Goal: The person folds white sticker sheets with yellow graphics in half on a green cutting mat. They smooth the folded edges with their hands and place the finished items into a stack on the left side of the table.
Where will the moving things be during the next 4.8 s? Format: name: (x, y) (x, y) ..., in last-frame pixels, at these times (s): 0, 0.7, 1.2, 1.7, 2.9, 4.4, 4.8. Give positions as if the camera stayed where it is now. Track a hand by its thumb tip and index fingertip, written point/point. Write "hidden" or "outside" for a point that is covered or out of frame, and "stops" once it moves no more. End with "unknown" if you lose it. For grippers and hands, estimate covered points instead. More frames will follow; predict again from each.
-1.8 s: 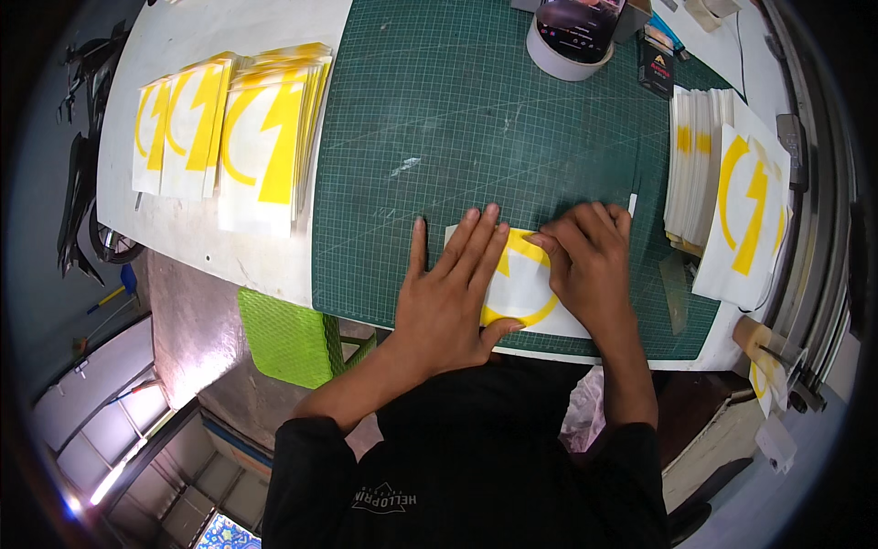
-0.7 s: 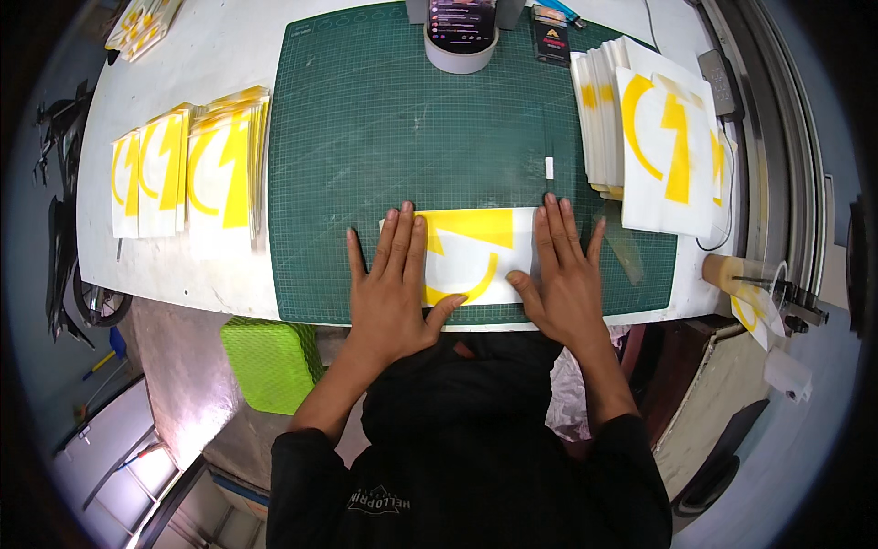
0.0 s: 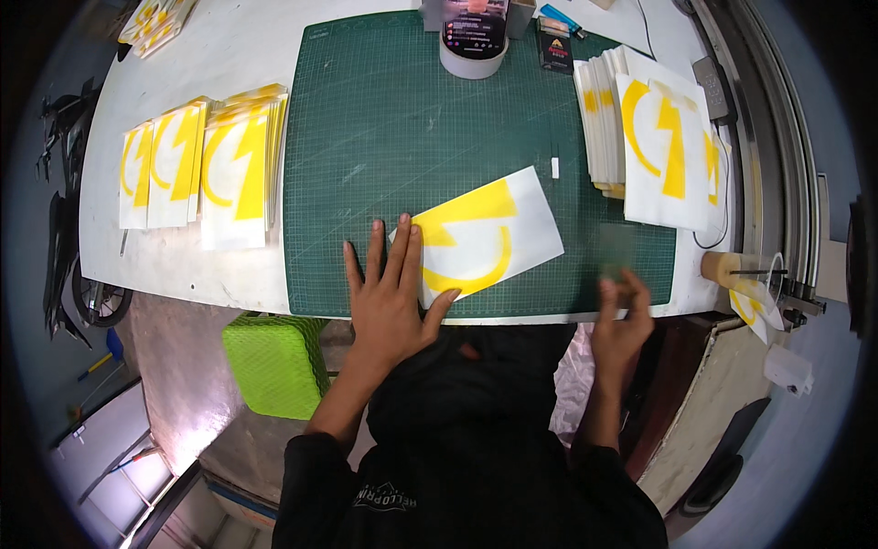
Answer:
white sheet with yellow logo: (477, 237) (480, 234) (482, 231) (496, 229) (473, 212) (426, 197) (425, 197)
clear plastic scraper: (615, 255) (457, 251) (550, 190) hidden (480, 304) (562, 237) (558, 236)
right hand: (595, 283)/(607, 274) (484, 276)/(485, 270) (559, 226)/(562, 211) (461, 283)/(456, 268) (515, 312)/(495, 295) (573, 260)/(584, 252) (571, 259)/(583, 249)

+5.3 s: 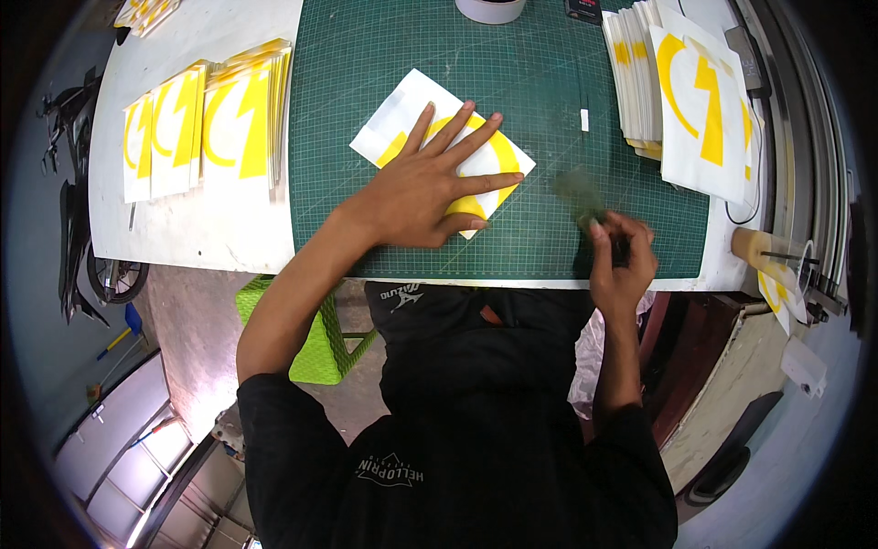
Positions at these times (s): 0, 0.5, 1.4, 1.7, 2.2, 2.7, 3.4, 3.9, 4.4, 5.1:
white sheet with yellow logo: (440, 151) (441, 151) (439, 185) (447, 211) (294, 153) (258, 117) (258, 116) (264, 127) stops
white sheet with yellow logo: (700, 110) (700, 110) (700, 110) (700, 110) (700, 110) (705, 113) (554, 186) (517, 201) (520, 220) (499, 266)
clear plastic scraper: (580, 198) (537, 209) (592, 194) stops
left hand: (481, 223)/(524, 181) (460, 218)/(518, 179) (484, 210)/(487, 153) (495, 258)/(474, 182) (284, 131)/(259, 102) (294, 113)/(251, 97) (287, 106)/(249, 96) (434, 195)/(445, 184) (423, 207)/(433, 207) (430, 226)/(439, 225)
right hand: (590, 229)/(604, 215) (558, 223)/(565, 205) (534, 236)/(561, 209) (525, 236)/(539, 206) (669, 196)/(707, 168) (701, 202)/(698, 179) (597, 282)/(603, 277) (569, 282)/(589, 257) (587, 241)/(588, 238) (596, 268)/(554, 230)

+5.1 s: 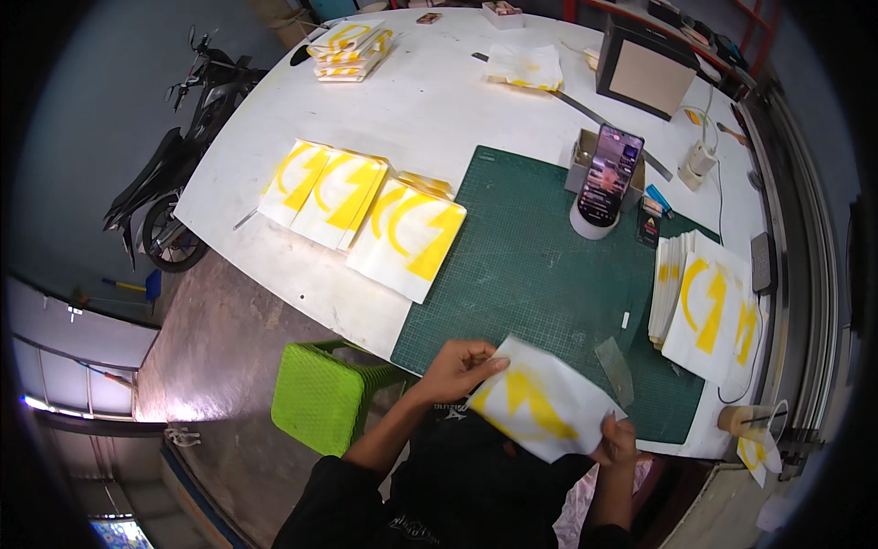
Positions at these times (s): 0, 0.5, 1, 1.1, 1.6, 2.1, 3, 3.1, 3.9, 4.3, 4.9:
white sheet with yellow logo: (543, 404) (545, 426) (551, 398) (546, 401) (543, 364) (539, 332) (529, 335) (529, 336) (528, 340) (529, 342) (547, 354)
left hand: (505, 364)/(509, 366) (498, 383)/(505, 376) (487, 377)/(488, 352) (502, 396)/(510, 380) (489, 379)/(504, 341) (491, 353)/(479, 321) (509, 396)/(516, 362) (508, 398)/(516, 364) (494, 413)/(492, 367) (525, 424)/(522, 373) (531, 442)/(547, 398)
right hand: (607, 421)/(584, 392) (621, 456)/(579, 414) (604, 415)/(565, 390) (612, 427)/(568, 393) (561, 419)/(566, 408) (568, 362)/(582, 355) (568, 399)/(576, 382) (550, 402)/(547, 383) (491, 424)/(507, 394) (538, 427)/(558, 398) (636, 304)/(607, 294)

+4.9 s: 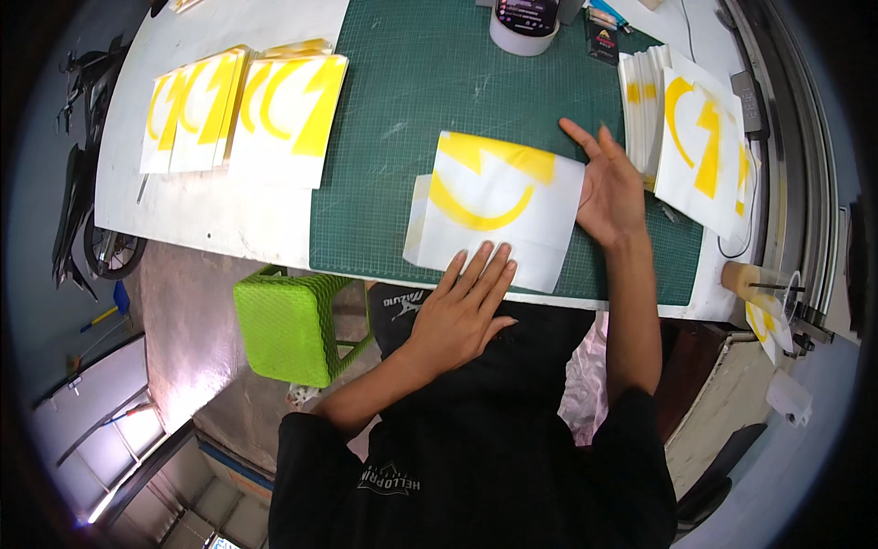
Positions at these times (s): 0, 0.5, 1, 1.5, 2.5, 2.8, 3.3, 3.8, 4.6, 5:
left hand: (507, 322)/(513, 265) (481, 270)/(502, 194) unknown
right hand: (604, 131)/(562, 124) (588, 173)/(595, 149) (500, 280)/(511, 230) (525, 238)/(557, 157) (546, 196)/(566, 149) (537, 218)/(554, 161) (524, 265)/(519, 241) (501, 294)/(511, 261) stops

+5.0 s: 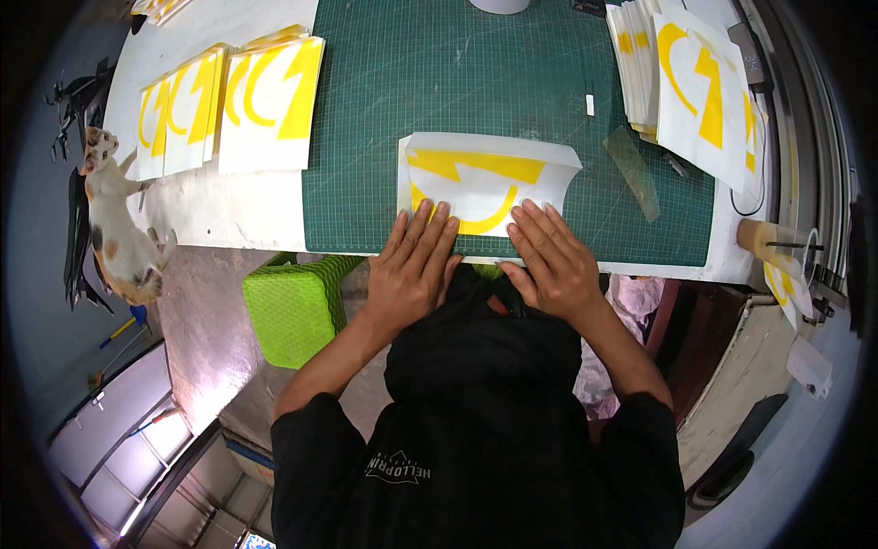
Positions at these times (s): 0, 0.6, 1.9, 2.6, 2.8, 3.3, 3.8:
white sheet with yellow logo: (484, 185) (484, 185) (481, 190) (481, 192) (482, 186) (483, 182) (493, 162)
clear plastic scraper: (632, 173) (632, 173) (632, 173) (632, 173) (632, 173) (620, 154) (600, 188)
left hand: (449, 256)/(452, 219) (481, 260)/(474, 213) (519, 278)/(516, 220) (488, 227)/(460, 145) (482, 227)/(457, 143) (488, 216)/(448, 137) (466, 225)/(431, 153)
right hand: (504, 265)/(513, 226) (488, 258)/(487, 215) (487, 151)/(504, 150) (502, 148)/(516, 144) (460, 208)/(476, 152) (596, 194)/(629, 168) (591, 220)/(611, 212)

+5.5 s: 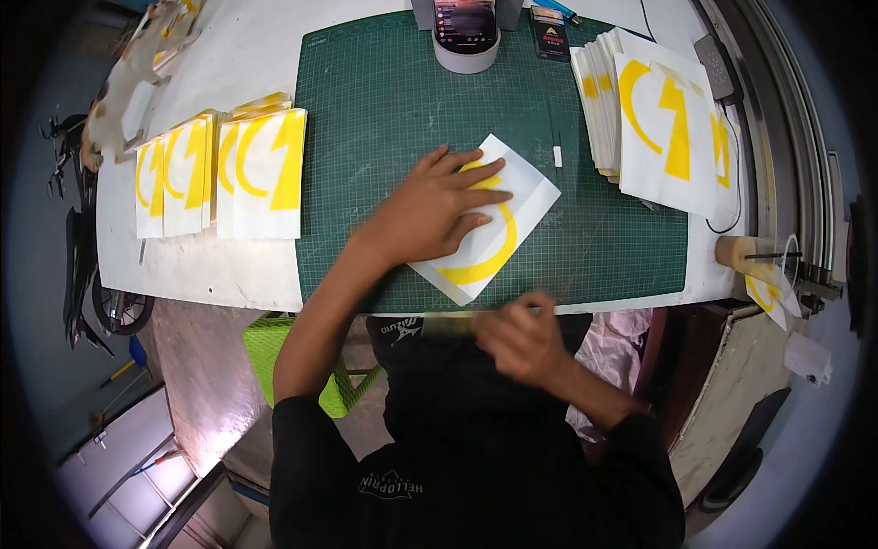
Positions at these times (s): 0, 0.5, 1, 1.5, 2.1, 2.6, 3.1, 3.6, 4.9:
white sheet with yellow logo: (480, 222) (466, 214) (464, 208) (468, 210) (427, 231) (260, 200) stops
white sheet with yellow logo: (665, 130) (665, 130) (665, 130) (665, 130) (665, 130) (668, 141) (640, 184) (511, 243) (455, 284)
clear plastic scraper: (456, 325) (475, 301) (454, 268) (574, 215) (578, 225) stops
left hand: (486, 222)/(500, 187) (468, 229)/(456, 177) (455, 216)/(458, 177) (438, 227)/(441, 189) (383, 216)/(371, 195) (356, 203)/(331, 172) (442, 218)/(448, 178) (427, 238)/(427, 218) (380, 270)/(376, 273)
right hand: (503, 323)/(499, 314) (512, 315)/(498, 303) (475, 271)/(472, 252) (574, 244)/(595, 225) (573, 269)/(597, 241) (667, 218)/(670, 202) (662, 267)/(666, 250) (561, 279)/(585, 267) (569, 278)/(510, 266)

